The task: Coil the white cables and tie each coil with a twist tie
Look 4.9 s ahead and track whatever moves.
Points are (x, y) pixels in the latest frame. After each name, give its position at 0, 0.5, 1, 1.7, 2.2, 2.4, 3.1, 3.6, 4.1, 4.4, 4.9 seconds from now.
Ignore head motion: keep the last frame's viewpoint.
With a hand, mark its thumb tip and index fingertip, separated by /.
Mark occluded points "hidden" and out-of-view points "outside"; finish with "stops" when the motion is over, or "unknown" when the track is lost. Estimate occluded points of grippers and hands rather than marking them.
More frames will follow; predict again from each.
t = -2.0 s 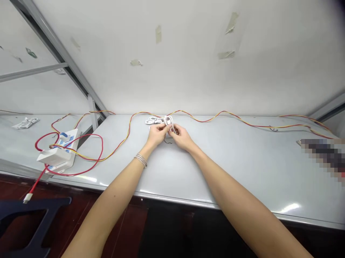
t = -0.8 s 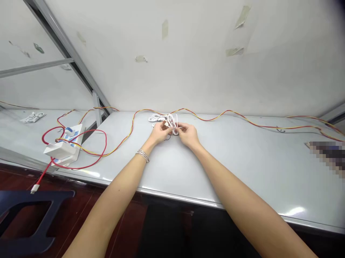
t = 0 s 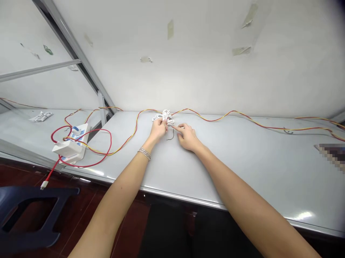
white USB cable: (166, 118) (171, 120) (177, 121) (181, 130) (174, 131) (173, 129) (171, 132) (172, 132) (174, 126) (173, 127) (175, 125)
black twist tie: (172, 136) (173, 131) (177, 126) (176, 127) (176, 128) (175, 129) (174, 131) (175, 130) (173, 127) (171, 127) hidden
right hand: (179, 134)/(171, 126) (178, 131)/(177, 133) (179, 126)/(180, 128) (177, 132)/(177, 133) (174, 129)/(174, 130) (175, 131)/(173, 130) (177, 128)/(174, 124) (179, 123)/(177, 124) (173, 128)/(176, 121) (174, 134)/(172, 116) (173, 127)/(176, 136)

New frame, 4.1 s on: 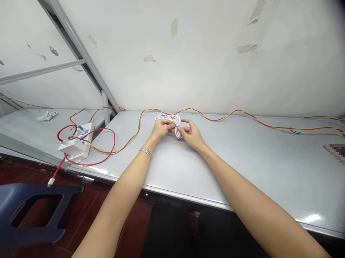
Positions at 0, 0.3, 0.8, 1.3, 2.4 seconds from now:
right hand: (176, 128)/(179, 121) (177, 134)/(176, 116) (176, 127)/(179, 136) (183, 125)/(181, 134) (183, 126)/(182, 125)

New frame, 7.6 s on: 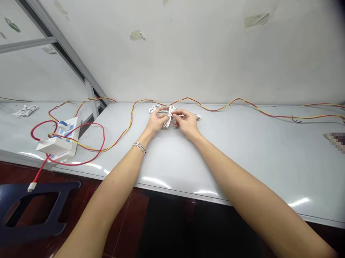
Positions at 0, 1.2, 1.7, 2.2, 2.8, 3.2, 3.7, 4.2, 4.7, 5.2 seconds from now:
left hand: (172, 118)/(170, 109) (173, 116)/(168, 112) (174, 115)/(169, 115) (173, 114)/(170, 117) (174, 117)/(172, 119) (165, 107)/(165, 111) unknown
right hand: (171, 114)/(173, 114) (169, 118)/(172, 111) (167, 120)/(172, 115) (167, 121)/(174, 115) (176, 110)/(178, 109) (167, 123)/(166, 109) (171, 116)/(173, 109) (171, 117)/(172, 112) (179, 108)/(181, 109) (181, 106)/(182, 108)

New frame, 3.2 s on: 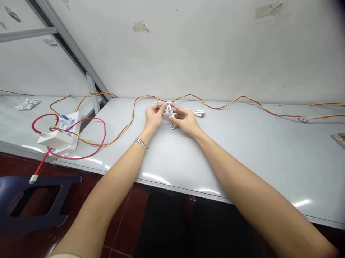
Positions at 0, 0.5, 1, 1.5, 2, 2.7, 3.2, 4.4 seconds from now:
white USB cable: (171, 115) (178, 111) (168, 110) (170, 111) (170, 112) (173, 115) (174, 116) (170, 125)
right hand: (169, 120)/(168, 105) (173, 112)/(175, 105) (173, 114)/(174, 108) (182, 105)/(183, 106) (183, 102)/(185, 104) (188, 95)/(187, 107) (203, 96)/(201, 102) (167, 124)/(176, 117)

